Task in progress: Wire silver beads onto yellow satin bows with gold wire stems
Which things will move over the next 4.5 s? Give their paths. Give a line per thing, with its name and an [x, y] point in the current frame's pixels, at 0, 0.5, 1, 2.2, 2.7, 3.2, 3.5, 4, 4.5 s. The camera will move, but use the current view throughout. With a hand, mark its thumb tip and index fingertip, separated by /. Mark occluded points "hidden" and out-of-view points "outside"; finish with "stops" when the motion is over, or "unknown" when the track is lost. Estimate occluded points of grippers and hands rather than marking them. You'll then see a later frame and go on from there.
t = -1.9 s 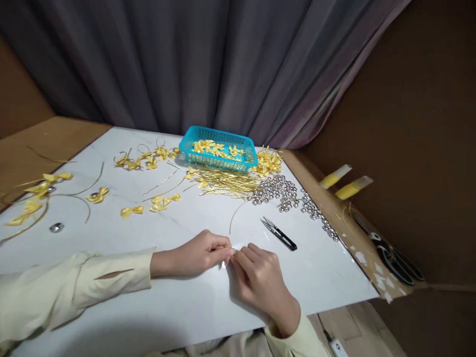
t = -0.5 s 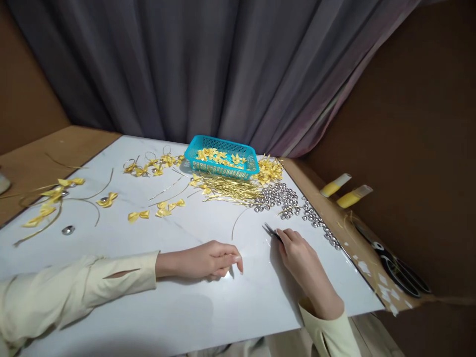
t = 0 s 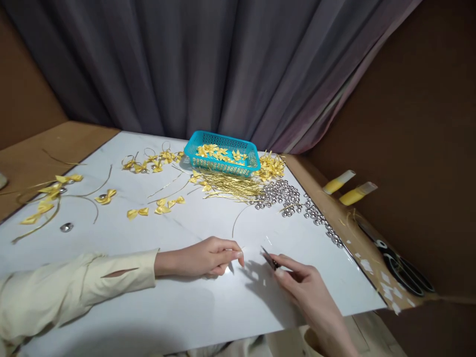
black thread snips: [272, 262] [254, 263] [254, 262] [256, 262] [252, 263] [251, 260] [264, 253] [276, 254] [278, 255]
needle with thin gold thread: [242, 253] [242, 257] [242, 256] [243, 260] [242, 259] [242, 258] [244, 256] [240, 218] hidden
left hand: [244, 254]/[241, 269] [243, 258]/[239, 273] [244, 259]/[237, 274] [245, 258]/[237, 274] [243, 258]/[236, 273] [243, 259]/[235, 274] [243, 258]/[237, 273] [239, 222]/[240, 239] [243, 342]/[235, 345]
right hand: [271, 263]/[262, 259] [245, 265]/[238, 265] [244, 262]/[238, 267] [250, 261]/[245, 271] [246, 263]/[239, 270] [247, 260]/[243, 275] [259, 252]/[252, 260] [272, 255]/[270, 249] [231, 260]/[216, 271]

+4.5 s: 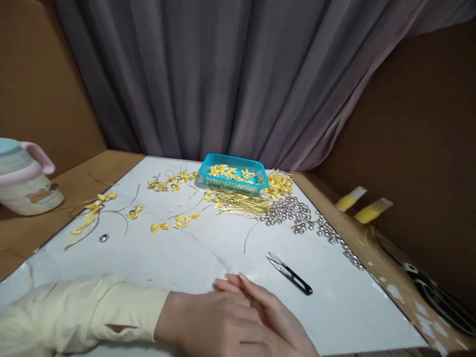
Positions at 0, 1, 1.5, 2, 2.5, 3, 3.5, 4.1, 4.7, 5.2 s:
yellow satin bow: [181, 222] [181, 222] [181, 222] [181, 222] [182, 219] [217, 268] [232, 269] [232, 261] stops
needle with thin gold thread: hidden hidden hidden [221, 280] [230, 263] [224, 273] [241, 263] [243, 259] [235, 277] [235, 277]
left hand: outside [247, 324]/[236, 306] [221, 316]/[217, 314] [209, 271]/[207, 271] [183, 220]/[178, 222] [216, 270]/[215, 271] [237, 256]/[234, 275] [233, 253]/[230, 273] [233, 256]/[228, 278] [232, 257]/[228, 279]

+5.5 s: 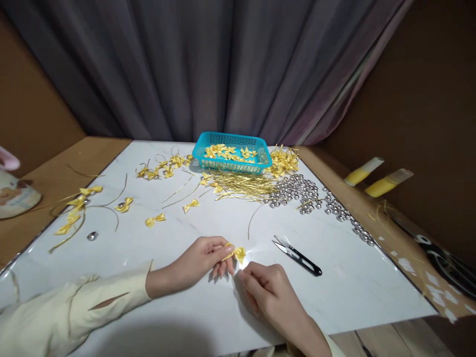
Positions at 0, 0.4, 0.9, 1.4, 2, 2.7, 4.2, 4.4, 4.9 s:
left hand: [235, 247]/[231, 269] [235, 246]/[231, 268] [235, 247]/[230, 269] [234, 253]/[231, 270] [236, 250]/[233, 266] [232, 259]/[231, 275] [236, 262]/[228, 281] [237, 263]/[228, 280] [237, 258]/[237, 268]
right hand: [242, 271]/[254, 299] [241, 269]/[249, 296] [238, 267]/[248, 298] [239, 271]/[246, 300] [238, 265]/[244, 293] [238, 271]/[237, 294] [239, 272]/[245, 295] [240, 270]/[248, 294] [241, 267]/[244, 289]

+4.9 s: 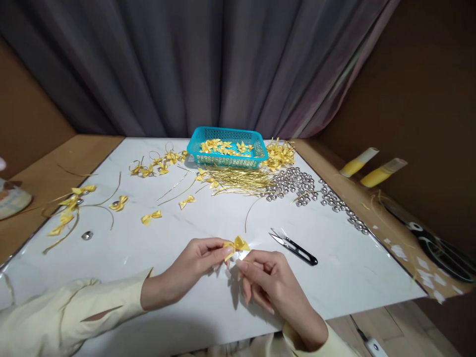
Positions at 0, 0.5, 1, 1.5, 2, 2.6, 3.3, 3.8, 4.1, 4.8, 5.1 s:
yellow satin bow: [237, 246] [234, 253] [238, 257] [234, 247] [243, 250] [240, 251] [239, 252] [242, 294] stops
needle with thin gold thread: [237, 258] [237, 263] [238, 262] [234, 258] [240, 242] [237, 252] [236, 252] [235, 264] [235, 260] [235, 252] [236, 253]
left hand: [234, 251]/[234, 261] [227, 260]/[232, 268] [230, 264]/[239, 270] [228, 252]/[232, 261] [228, 251]/[229, 250] [232, 257]/[241, 260] [232, 257]/[238, 262] [240, 286]/[240, 297] [241, 284]/[235, 293] [244, 283]/[240, 293] [245, 283]/[241, 295]
right hand: [237, 260]/[241, 281] [238, 268]/[250, 294] [236, 264]/[241, 286] [235, 261]/[236, 284] [242, 259]/[243, 281] [239, 265]/[237, 285] [238, 267]/[234, 280] [236, 264]/[248, 252] [232, 269]/[246, 245] [234, 261]/[245, 241] [237, 260]/[249, 241]

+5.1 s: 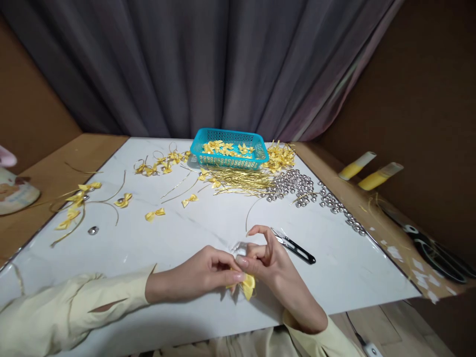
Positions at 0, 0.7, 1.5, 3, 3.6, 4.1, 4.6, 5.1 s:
yellow satin bow: [243, 284] [244, 285] [243, 297] [303, 225] [310, 240] stops
silver bead: hidden hidden hidden hidden hidden hidden [298, 201] [324, 183]
needle with thin gold thread: [238, 248] [235, 261] [269, 251] [320, 207] [308, 210] [305, 208] [301, 211] [319, 215]
left hand: [246, 277]/[242, 289] [247, 280]/[242, 292] [247, 293]/[244, 302] [303, 221]/[303, 225] [312, 236]/[308, 243] [307, 237]/[307, 243] [297, 239]/[307, 243] [312, 235]/[307, 242]
right hand: [239, 254]/[250, 238] [234, 257]/[251, 282] [295, 218]/[297, 244] [324, 210]/[324, 215] [298, 200]/[301, 201] [293, 201]/[295, 203] [300, 211]/[296, 210] [325, 176]/[324, 180]

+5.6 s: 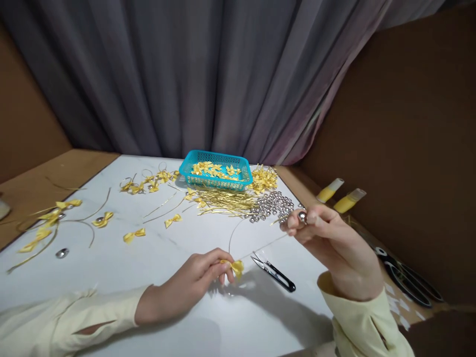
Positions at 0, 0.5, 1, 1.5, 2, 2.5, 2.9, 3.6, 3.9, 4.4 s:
yellow satin bow: [233, 267] [225, 269] [227, 274] [231, 290] [230, 291] [229, 289] [228, 288] [228, 285] [229, 285] [227, 280]
silver bead: [303, 216] [223, 272] [224, 281] [228, 295] hidden hidden hidden [225, 291] [231, 288] [225, 289]
needle with thin gold thread: [269, 244] [237, 275] [248, 264] [248, 265] [252, 265] [238, 277] [236, 277] [251, 278] [254, 288] [236, 308]
left hand: [228, 262]/[233, 275] [218, 265]/[226, 272] [227, 271]/[234, 280] [231, 283]/[237, 297] [232, 298]/[232, 298] [232, 293]/[235, 298] [232, 295]/[235, 299] [230, 277]/[232, 297] [230, 278]/[231, 296] [228, 273]/[230, 288]
right hand: [308, 221]/[310, 228] [289, 282]/[288, 287] [266, 236]/[262, 255] [262, 226]/[259, 220] [266, 227]/[267, 221] [246, 282]/[237, 283] [237, 282]/[238, 298] [270, 265]/[266, 258] [281, 280]/[273, 270] [257, 318]/[255, 275]

